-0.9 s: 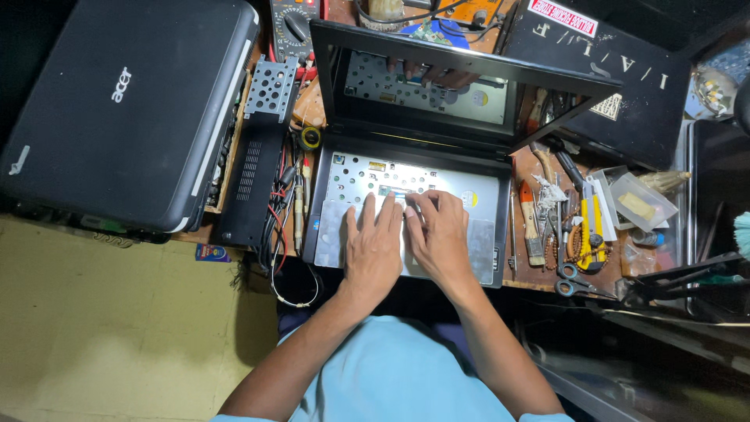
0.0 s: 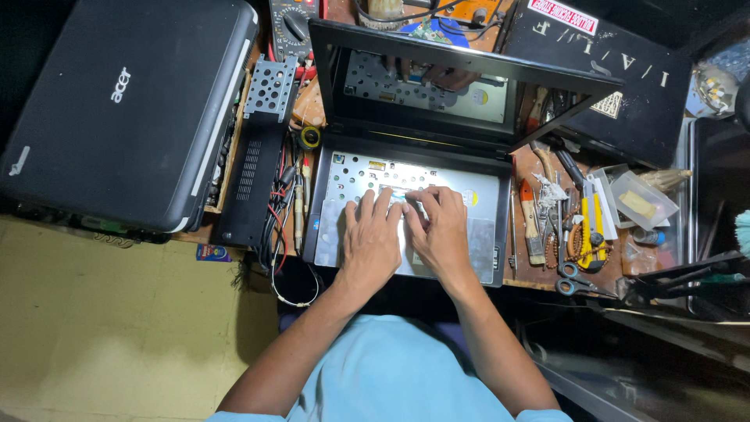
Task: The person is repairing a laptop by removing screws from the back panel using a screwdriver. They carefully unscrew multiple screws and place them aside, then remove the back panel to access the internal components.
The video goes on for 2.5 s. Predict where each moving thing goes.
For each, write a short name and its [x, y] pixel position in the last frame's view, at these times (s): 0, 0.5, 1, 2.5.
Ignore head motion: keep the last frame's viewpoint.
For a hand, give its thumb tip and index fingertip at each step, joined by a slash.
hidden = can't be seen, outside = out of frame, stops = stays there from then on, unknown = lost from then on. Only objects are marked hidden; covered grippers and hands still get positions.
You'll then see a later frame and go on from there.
left hand: [387, 228]/[398, 208] [385, 229]/[398, 205] [386, 229]/[398, 205] [395, 191]/[391, 195]

